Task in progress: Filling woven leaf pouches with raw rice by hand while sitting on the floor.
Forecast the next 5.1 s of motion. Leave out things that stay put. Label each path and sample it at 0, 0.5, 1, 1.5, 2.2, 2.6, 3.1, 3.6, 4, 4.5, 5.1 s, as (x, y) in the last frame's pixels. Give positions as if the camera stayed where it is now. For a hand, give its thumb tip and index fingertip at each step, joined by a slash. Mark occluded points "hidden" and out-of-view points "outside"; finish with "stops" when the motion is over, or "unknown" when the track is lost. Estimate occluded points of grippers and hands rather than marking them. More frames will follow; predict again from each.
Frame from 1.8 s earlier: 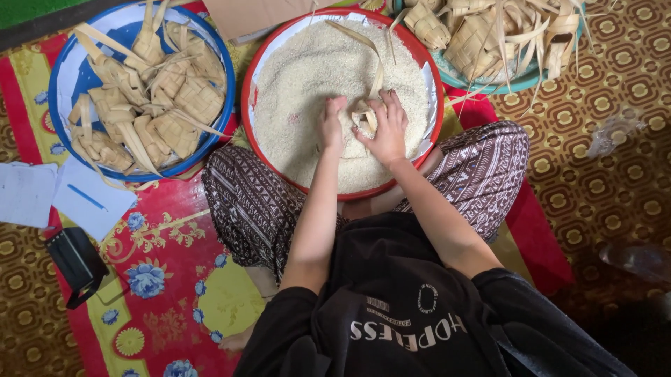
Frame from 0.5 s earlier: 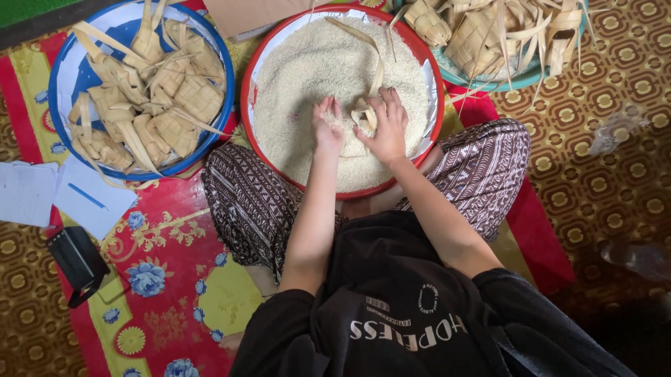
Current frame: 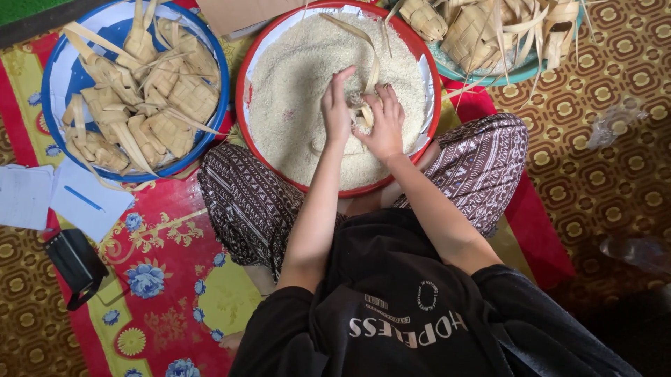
left hand: (336, 76)/(353, 67) (313, 110)/(325, 98) (330, 82)/(341, 63) (316, 105)/(324, 95) (322, 93)/(328, 86) (313, 105)/(322, 93) (320, 89)/(332, 78) (315, 106)/(323, 94) (353, 85)/(366, 73) (320, 103)/(332, 95) (323, 87)/(336, 77)

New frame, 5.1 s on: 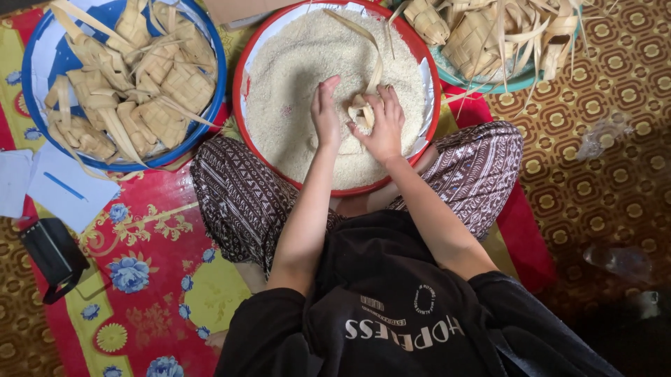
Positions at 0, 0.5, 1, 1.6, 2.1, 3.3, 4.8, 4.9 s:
woven leaf pouch with long tail: (361, 117) (365, 112) (371, 115) (377, 119) (356, 130) (354, 126) (310, 125) (309, 127)
left hand: (322, 82)/(336, 73) (365, 100)/(359, 93) (362, 97)/(358, 101) (366, 92)/(370, 100) (340, 111)/(340, 121) (339, 108)/(337, 115) (280, 115)/(290, 108) (278, 116)/(288, 110)
right hand: (346, 124)/(363, 95) (356, 110)/(368, 80) (357, 111)/(369, 83) (361, 111)/(373, 88) (339, 132)/(345, 101) (350, 135)/(369, 101) (328, 174)/(333, 126) (329, 170)/(332, 123)

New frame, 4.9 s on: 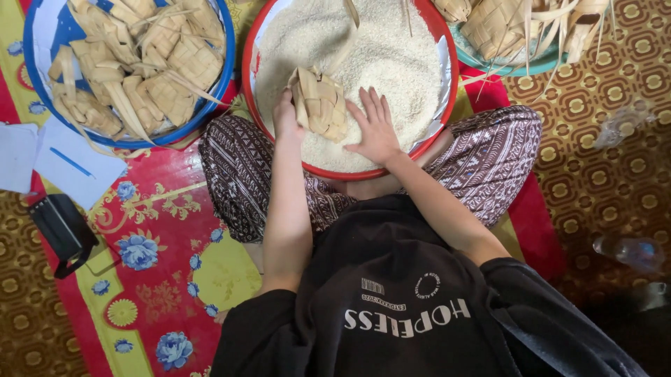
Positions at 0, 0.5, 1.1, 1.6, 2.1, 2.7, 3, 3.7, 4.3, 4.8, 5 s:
woven leaf pouch with long tail: (320, 104) (348, 107) (358, 108) stops
left hand: (289, 91)/(298, 85) (329, 89)/(334, 83) (358, 93)/(365, 85) (374, 114)/(379, 89) (377, 117)/(373, 88) (374, 123)/(370, 89) (374, 121)/(372, 88) stops
right hand: (340, 149)/(344, 100) (364, 116)/(361, 96) (377, 90)/(381, 83) (380, 91)/(381, 90) (395, 78)/(390, 83) (397, 61)/(383, 65) (399, 78)/(390, 75) (388, 75)/(383, 72) (403, 63)/(386, 68) (398, 81)/(387, 76) (415, 75)/(400, 75)

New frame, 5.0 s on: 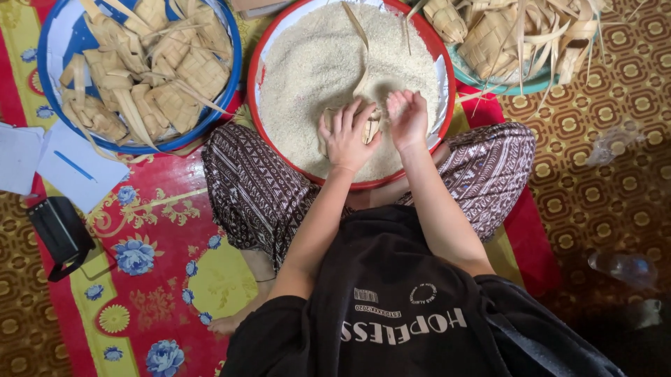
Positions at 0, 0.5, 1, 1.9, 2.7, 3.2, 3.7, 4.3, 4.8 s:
right hand: (417, 92)/(403, 91) (395, 100)/(385, 99) (386, 91)/(376, 91) (384, 94)/(377, 93) (379, 97)/(373, 96) (409, 92)/(400, 88) (391, 105)/(385, 101) (391, 103)/(388, 97) (395, 89)/(386, 86)

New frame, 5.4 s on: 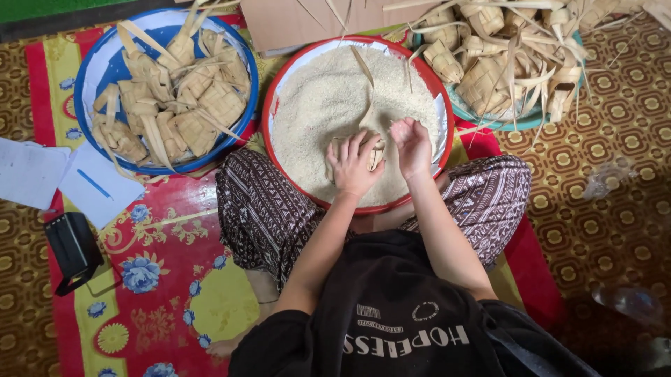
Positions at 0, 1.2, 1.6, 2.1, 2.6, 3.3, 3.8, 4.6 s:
right hand: (415, 123)/(405, 119) (392, 141)/(394, 132) (417, 125)/(405, 120) (417, 133)/(399, 125) (407, 124)/(395, 119) (414, 124)/(396, 117) (422, 130)/(408, 124) (416, 123)/(402, 120)

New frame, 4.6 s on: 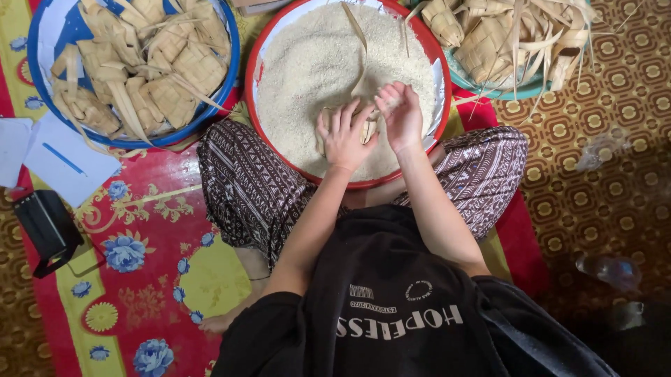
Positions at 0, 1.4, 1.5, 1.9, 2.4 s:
right hand: (407, 88)/(393, 85) (408, 95)/(396, 89) (400, 91)/(386, 87) (390, 104)/(383, 96) (393, 91)/(384, 87)

